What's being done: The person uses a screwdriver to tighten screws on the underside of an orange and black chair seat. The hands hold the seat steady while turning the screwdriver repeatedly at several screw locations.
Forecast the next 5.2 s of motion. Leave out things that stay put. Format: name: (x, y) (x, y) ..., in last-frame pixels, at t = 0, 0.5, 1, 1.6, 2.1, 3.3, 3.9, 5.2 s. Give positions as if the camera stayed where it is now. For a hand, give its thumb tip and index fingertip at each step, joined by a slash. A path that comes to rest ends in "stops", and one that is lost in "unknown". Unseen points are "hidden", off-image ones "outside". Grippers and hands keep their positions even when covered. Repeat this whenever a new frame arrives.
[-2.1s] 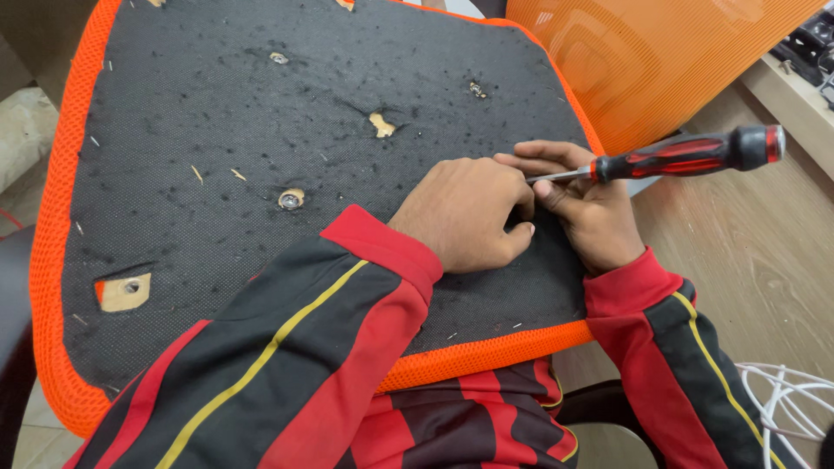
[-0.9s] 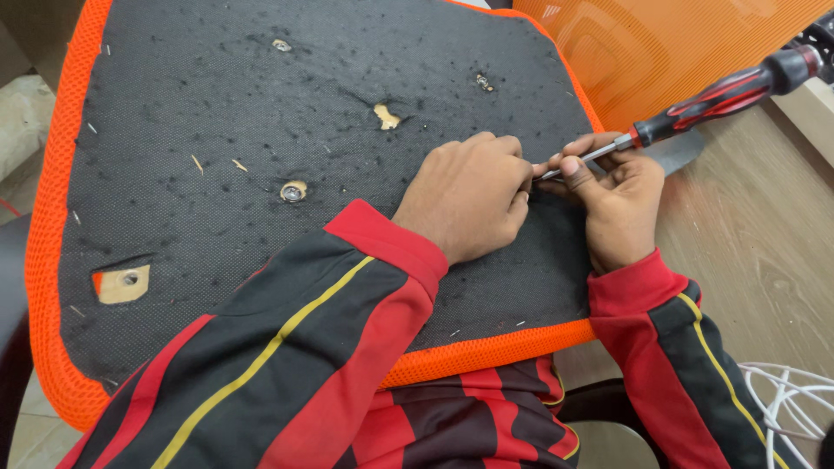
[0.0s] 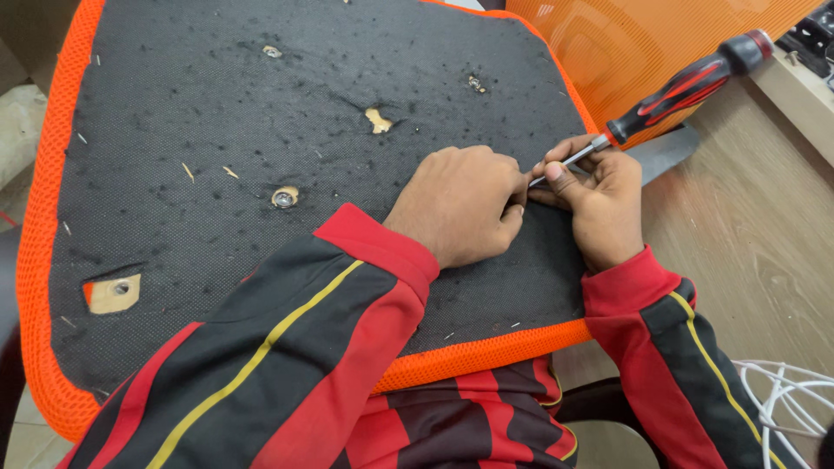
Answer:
red and black screwdriver: (649, 112) (663, 113) (655, 111) (645, 112) (673, 120) (663, 121) (642, 101) (647, 111)
left hand: (514, 205)/(506, 206) (515, 202)/(510, 205) (516, 204)/(510, 204) (511, 216)/(515, 206) (516, 219)/(517, 207) (531, 262)/(534, 195) (531, 262)/(534, 207) (527, 259)/(536, 202)

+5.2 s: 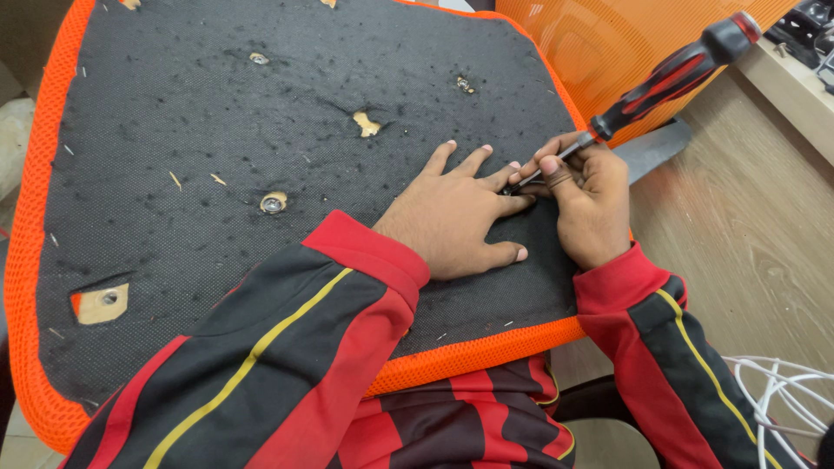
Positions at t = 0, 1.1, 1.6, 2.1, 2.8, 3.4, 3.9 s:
red and black screwdriver: (631, 107) (625, 101) (627, 102) (619, 92) (589, 80) (597, 85) (597, 87)
left hand: (518, 257)/(525, 201) (503, 195)/(482, 198) (506, 201)/(490, 207) (506, 205)/(495, 209) stops
right hand: (544, 156)/(541, 158) (538, 159)/(539, 153) (541, 159)/(535, 147) (536, 158)/(532, 147) (523, 157)/(536, 144) (534, 155)/(538, 141) (532, 155)/(535, 141)

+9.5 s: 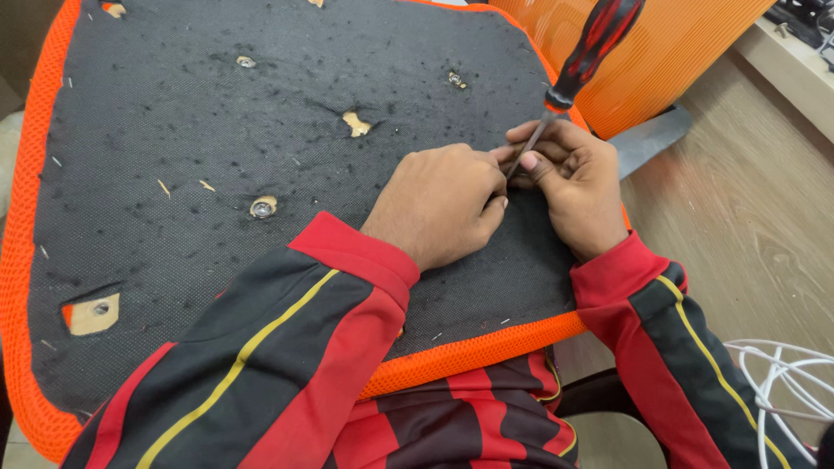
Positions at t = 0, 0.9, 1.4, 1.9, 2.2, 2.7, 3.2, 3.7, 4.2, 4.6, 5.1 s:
red and black screwdriver: (575, 73) (579, 77) (599, 77) (660, 121) (662, 143) (670, 146) (669, 140) (523, 86) (330, 65) (329, 64) (273, 50)
orange and black chair seat: (285, 180) (285, 180) (285, 180) (285, 180) (285, 180) (288, 180) (300, 180) (344, 179) stops
left hand: (499, 202)/(490, 206) (501, 202)/(492, 203) (500, 200)/(491, 203) (510, 235)/(507, 222) (534, 306)/(537, 242) (499, 284)/(509, 198) (497, 268)/(503, 193) (326, 246)/(335, 161) (272, 214)/(273, 196) (288, 205)/(267, 196) (288, 209)/(268, 196)
right hand: (524, 154)/(514, 134) (520, 149)/(528, 138) (532, 148)/(536, 138) (592, 188)/(591, 176) (587, 222)/(589, 208) (586, 217)/(590, 206) (590, 204)/(593, 195) (465, 154)/(466, 141) (300, 148)/(298, 135) (287, 141)/(295, 132) (278, 149)/(275, 125)

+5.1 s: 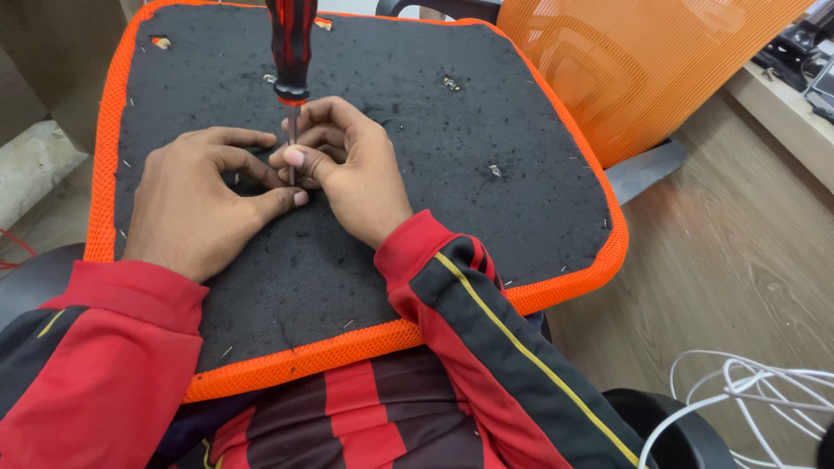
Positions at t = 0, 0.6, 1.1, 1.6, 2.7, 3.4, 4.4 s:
red and black screwdriver: (292, 63) (298, 68) (287, 68) (279, 66) (346, 73) (381, 77) (382, 77)
small metal screw with washer: hidden hidden hidden hidden (285, 181) (238, 138) (287, 189)
left hand: (295, 200)/(278, 188) (299, 198)/(282, 177) (302, 193)/(199, 45) (284, 198)/(229, 84) (298, 200)/(285, 151) (252, 137)/(259, 125) (286, 200)/(290, 174)
right hand: (290, 146)/(289, 126) (284, 158)/(285, 135) (282, 162)/(290, 145) (270, 164)/(299, 144) (304, 132)/(302, 118) (330, 129)/(328, 118) (326, 137)/(325, 124)

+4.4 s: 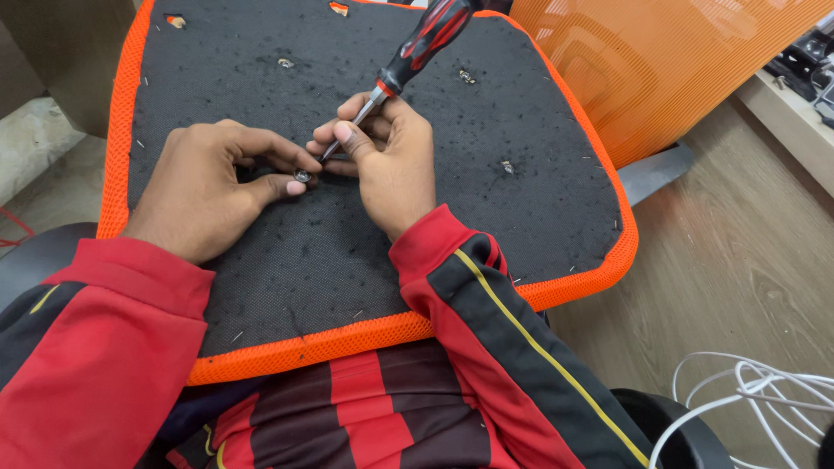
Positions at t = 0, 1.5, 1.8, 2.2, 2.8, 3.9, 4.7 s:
red and black screwdriver: (404, 65) (380, 69) (371, 63) (366, 66) (367, 68) (369, 68) (349, 60)
left hand: (300, 187)/(305, 160) (231, 151)/(255, 77) (219, 144)/(229, 87) (225, 162)/(219, 170) (237, 157)/(239, 158) (146, 131)/(139, 122) (309, 181)/(307, 120)
right hand: (344, 124)/(343, 111) (330, 125)/(323, 115) (326, 130)/(319, 122) (324, 132)/(320, 124) (324, 131)/(320, 123) (326, 131)/(322, 122) (312, 137)/(324, 125)

